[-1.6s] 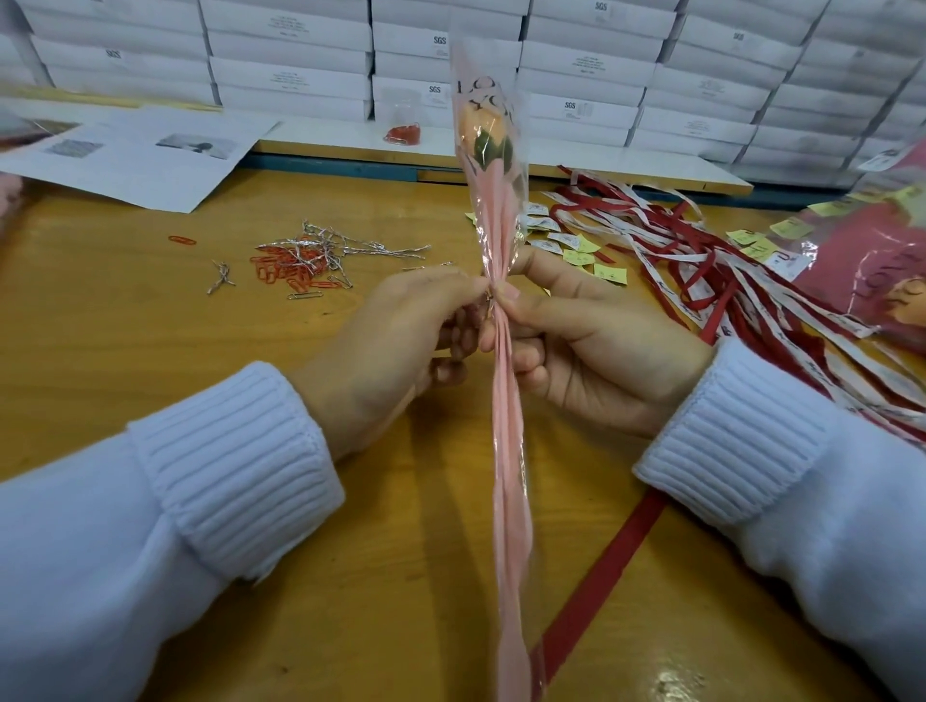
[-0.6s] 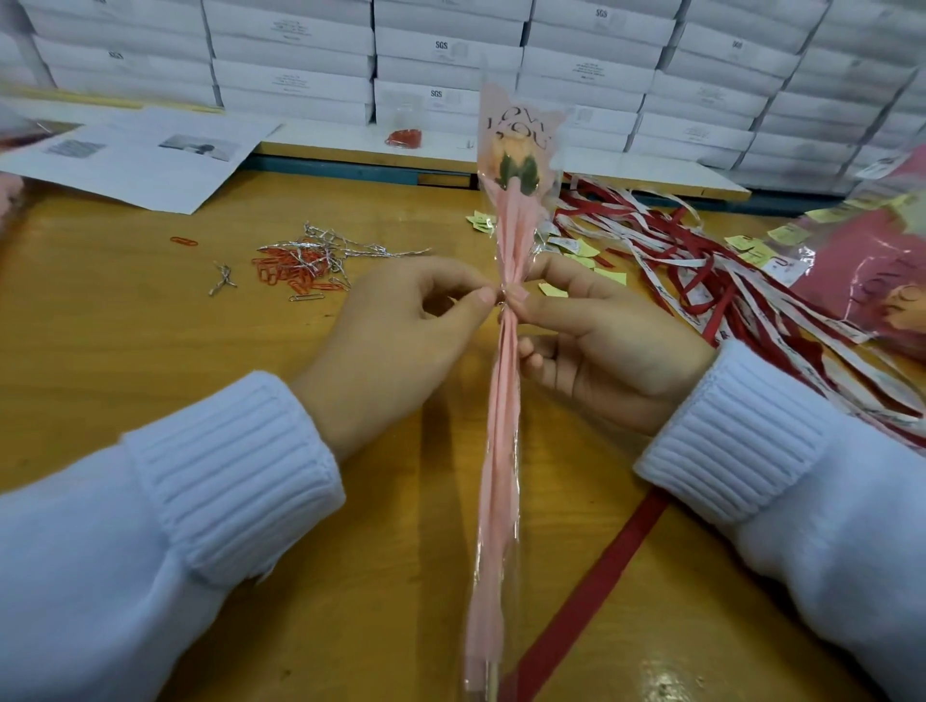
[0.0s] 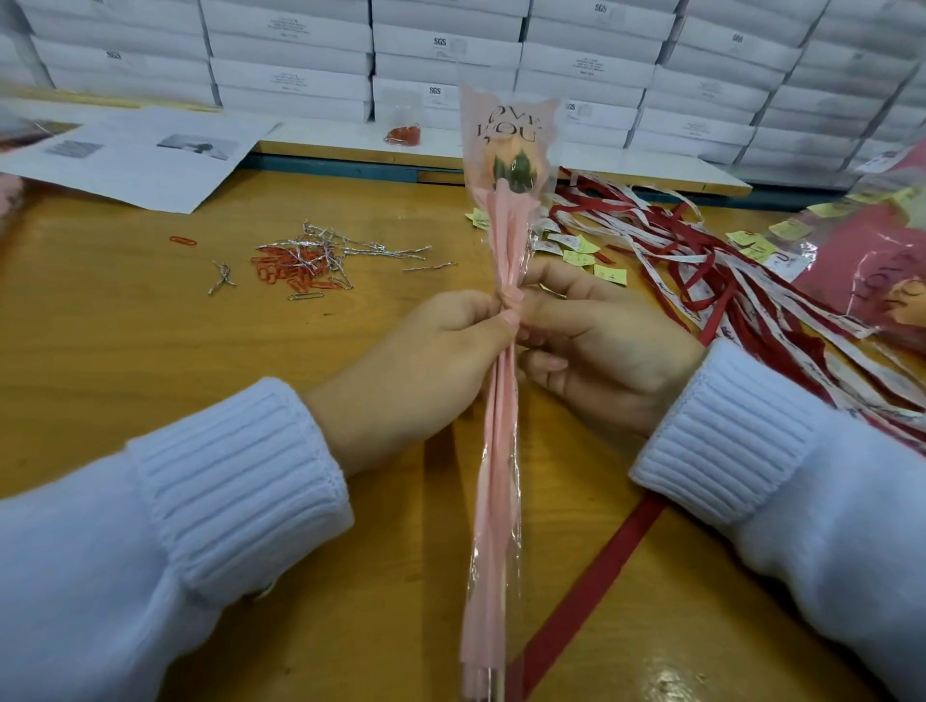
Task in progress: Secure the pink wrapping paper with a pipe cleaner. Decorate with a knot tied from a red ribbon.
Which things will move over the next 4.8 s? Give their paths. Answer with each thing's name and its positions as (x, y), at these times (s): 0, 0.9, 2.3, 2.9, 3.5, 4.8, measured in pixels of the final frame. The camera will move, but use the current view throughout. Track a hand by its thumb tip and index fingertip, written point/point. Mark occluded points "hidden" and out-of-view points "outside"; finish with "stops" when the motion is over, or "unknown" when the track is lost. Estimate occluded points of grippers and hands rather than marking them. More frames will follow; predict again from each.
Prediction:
orange rose in pink wrap and clear sleeve: (503, 376) (506, 387) (500, 393) (521, 396) (515, 393) (478, 417)
red satin ribbon: (611, 560) (611, 560) (552, 471) (405, 453) (392, 444) (510, 338)
silver twist tie: (508, 304) (503, 311) (486, 307) (521, 326) (512, 319) hidden
left hand: (519, 308)/(529, 348) (521, 352)/(552, 363) (504, 318)/(525, 330) (533, 337)/(558, 366) (527, 334)/(550, 355) (470, 314)/(507, 299)
right hand: (497, 309)/(496, 290) (493, 320)/(484, 316) (698, 500)/(671, 475) (518, 330)/(509, 331) (522, 322)/(514, 332) (593, 343)/(531, 301)

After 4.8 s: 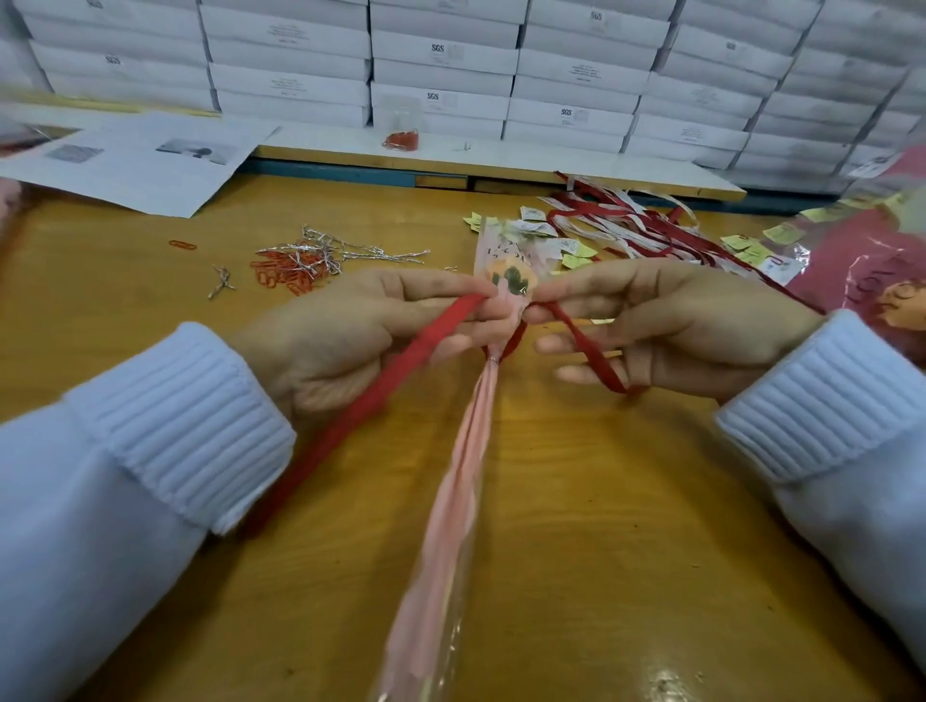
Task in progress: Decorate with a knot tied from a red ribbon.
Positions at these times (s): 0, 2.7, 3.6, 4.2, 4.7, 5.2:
orange rose in pink wrap and clear sleeve: (477, 420) (572, 419) (570, 421) (568, 422) stops
red satin ribbon: (509, 342) (450, 310) (432, 289) (415, 296) (402, 294) (387, 295)
left hand: (469, 317)/(506, 303) (354, 213)/(357, 243) (310, 172)/(316, 188) (245, 189)/(248, 201) (210, 196)/(230, 205) (174, 194)/(198, 197)
right hand: (590, 346)/(529, 304) (516, 360)/(517, 351) (510, 355)/(530, 365) (507, 367)/(530, 364) stops

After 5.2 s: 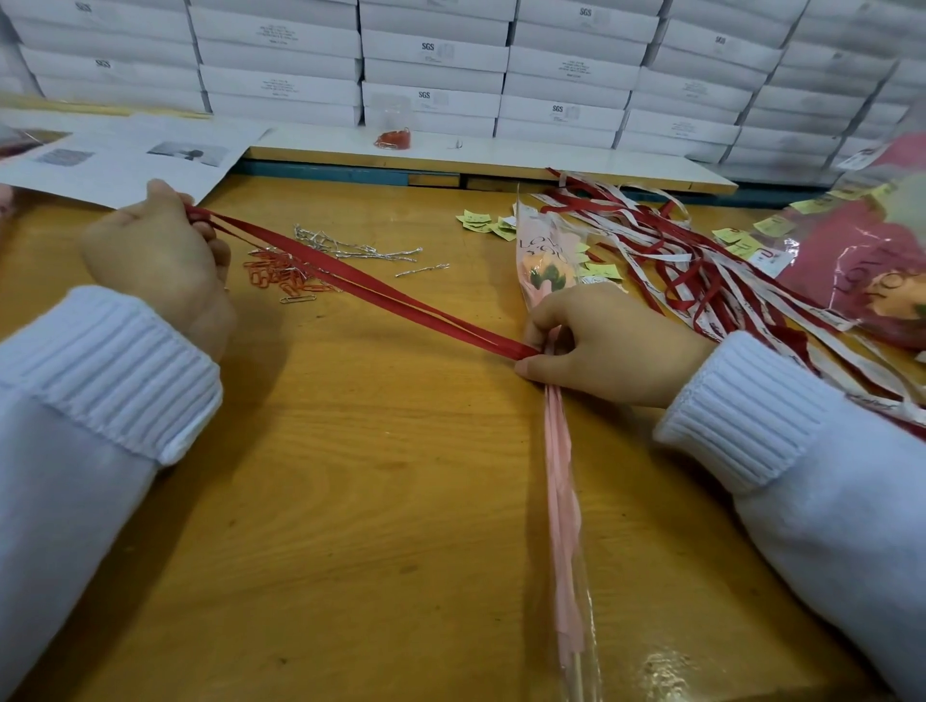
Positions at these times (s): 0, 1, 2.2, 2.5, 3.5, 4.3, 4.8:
orange rose in pink wrap and clear sleeve: (556, 420) (503, 421) (502, 425) (468, 419) (477, 419) (471, 419) (509, 414)
red satin ribbon: (379, 292) (447, 288) (491, 323) (487, 338) (478, 341) (473, 348) (501, 333)
left hand: (165, 196)/(189, 198) (485, 333)/(493, 328) (494, 308)/(488, 323) (484, 324)/(475, 319) (483, 305)/(493, 360) (484, 306)/(493, 360) (483, 313)/(484, 365)
right hand: (503, 361)/(517, 364) (483, 353)/(496, 365) (486, 338)/(491, 362) (494, 364)/(488, 319) (493, 327)/(495, 329) (493, 322)/(483, 330) (503, 311)/(492, 338)

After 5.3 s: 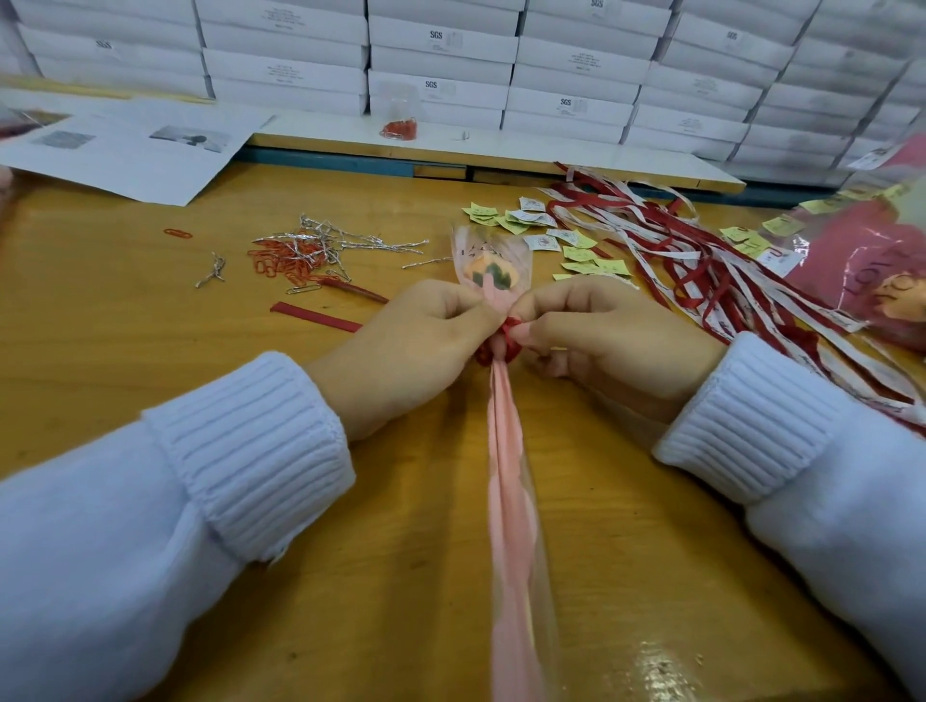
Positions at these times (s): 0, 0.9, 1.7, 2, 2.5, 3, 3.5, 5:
orange rose in pink wrap and clear sleeve: (503, 415) (483, 411) (481, 416) (479, 417) (492, 417) (510, 425) (508, 428) (502, 422)
red satin ribbon: (506, 339) (490, 328) (488, 353) (492, 343) (498, 352) (502, 365) (489, 364) (500, 366)
left hand: (502, 300)/(507, 361) (480, 305)/(491, 342) (485, 304)/(482, 349) (494, 305)/(496, 347) (494, 328)/(491, 342) (498, 344)/(492, 349) (546, 393)/(507, 373) (514, 345)/(441, 386)
right hand: (508, 337)/(495, 352) (491, 323)/(497, 340) (480, 328)/(491, 320) (496, 330)/(495, 345) (514, 337)/(519, 359) (514, 356)/(513, 366) (508, 372)/(499, 371) (522, 330)/(554, 369)

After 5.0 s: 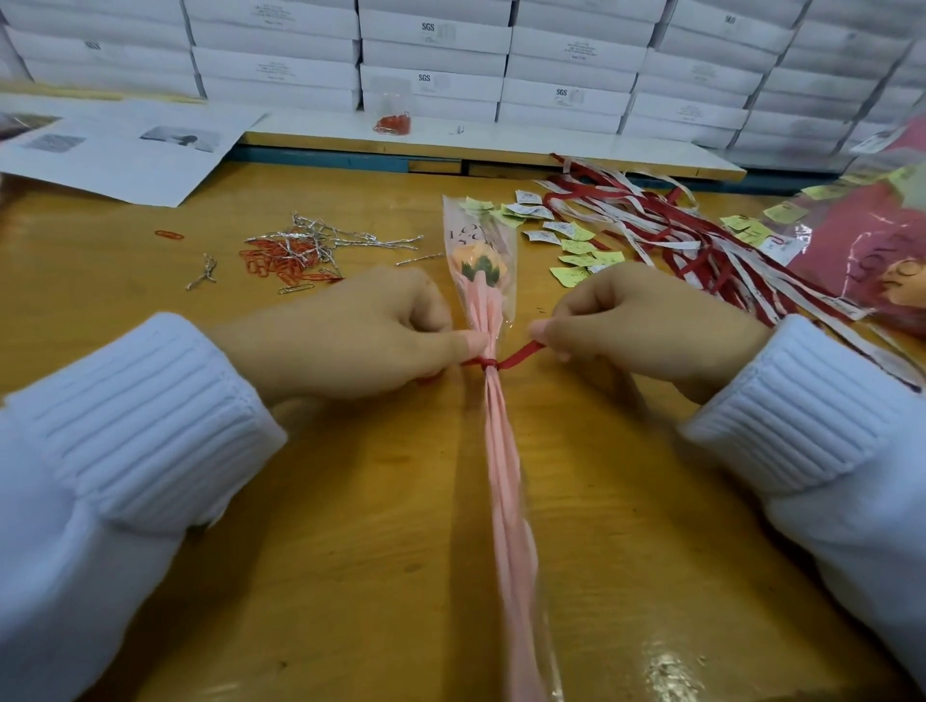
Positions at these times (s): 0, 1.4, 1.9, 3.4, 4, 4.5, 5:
orange rose in pink wrap and clear sleeve: (498, 420) (471, 428) (475, 431) (505, 439) (508, 433) (501, 426) (479, 425)
red satin ribbon: (495, 362) (495, 367) (490, 370) (517, 356) (519, 344) (501, 331) (487, 337)
left hand: (508, 340)/(435, 384) (502, 358)/(472, 395) (504, 317)/(519, 361) (517, 385)/(519, 338) (515, 365)/(522, 355) (501, 338)/(508, 338) (498, 317)/(494, 326)
right hand: (517, 325)/(550, 365) (510, 322)/(517, 355) (506, 323)/(514, 357) (505, 316)/(499, 317) (513, 322)/(513, 356) (519, 325)/(499, 310) (499, 336)/(504, 352)

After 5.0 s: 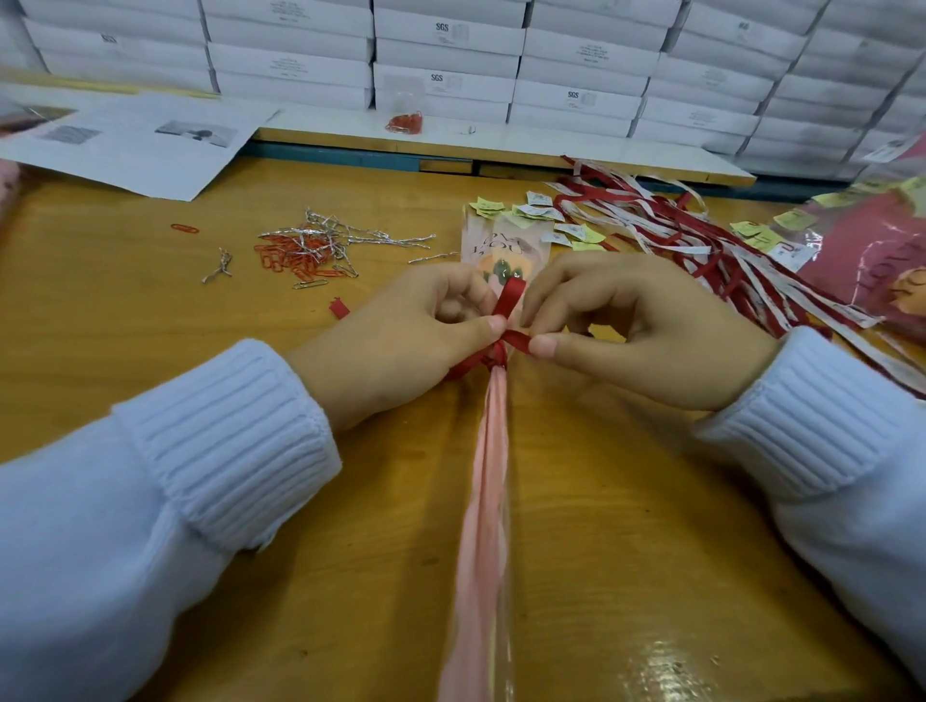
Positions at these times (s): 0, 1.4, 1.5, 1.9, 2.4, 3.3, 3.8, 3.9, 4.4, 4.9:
orange rose in pink wrap and clear sleeve: (493, 423) (479, 433) (480, 434) (485, 430) (504, 426) (490, 427) (477, 409) (477, 408) (528, 404) (530, 405)
red satin ribbon: (503, 336) (514, 362) (513, 362) (511, 359) (501, 354) (504, 358) (493, 336) stops
left hand: (513, 317)/(510, 326) (527, 348)/(531, 348) (525, 345)/(530, 345) (506, 350)/(500, 362) (502, 330)/(503, 354) (503, 348)/(496, 368) (472, 294)/(467, 323) (452, 284)/(452, 313) (423, 282)/(427, 313) (479, 312)/(477, 329)
right hand: (517, 335)/(521, 351) (490, 393)/(496, 376) (491, 388)/(498, 378) (497, 379)/(497, 373) (499, 363)/(503, 358) (498, 371)/(495, 358) (517, 333)/(522, 349) (519, 341)/(522, 358) (528, 337)/(532, 359) (508, 330)/(521, 361)

